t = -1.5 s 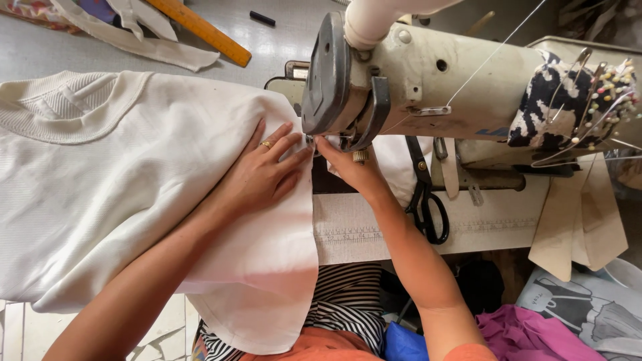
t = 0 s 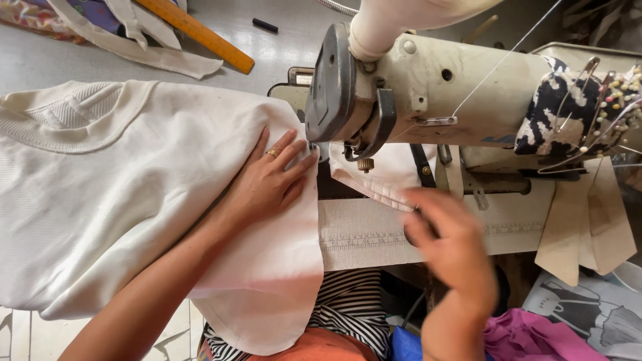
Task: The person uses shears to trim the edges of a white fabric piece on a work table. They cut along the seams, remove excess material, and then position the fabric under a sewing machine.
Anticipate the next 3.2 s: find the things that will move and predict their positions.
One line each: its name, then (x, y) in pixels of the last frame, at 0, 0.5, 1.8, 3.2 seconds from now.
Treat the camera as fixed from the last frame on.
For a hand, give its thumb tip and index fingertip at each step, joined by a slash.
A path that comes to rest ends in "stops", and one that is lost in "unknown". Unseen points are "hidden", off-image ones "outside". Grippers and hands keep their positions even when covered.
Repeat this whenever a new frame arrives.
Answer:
white sweatshirt: (155, 194) (162, 192) (174, 196) (177, 171)
left hand: (303, 181)/(315, 158) (304, 176)/(316, 156) (303, 193)/(319, 176) (302, 188)/(303, 156)
right hand: (408, 212)/(406, 193) (526, 182)/(530, 167) (320, 280)/(314, 262) (318, 236)/(311, 223)

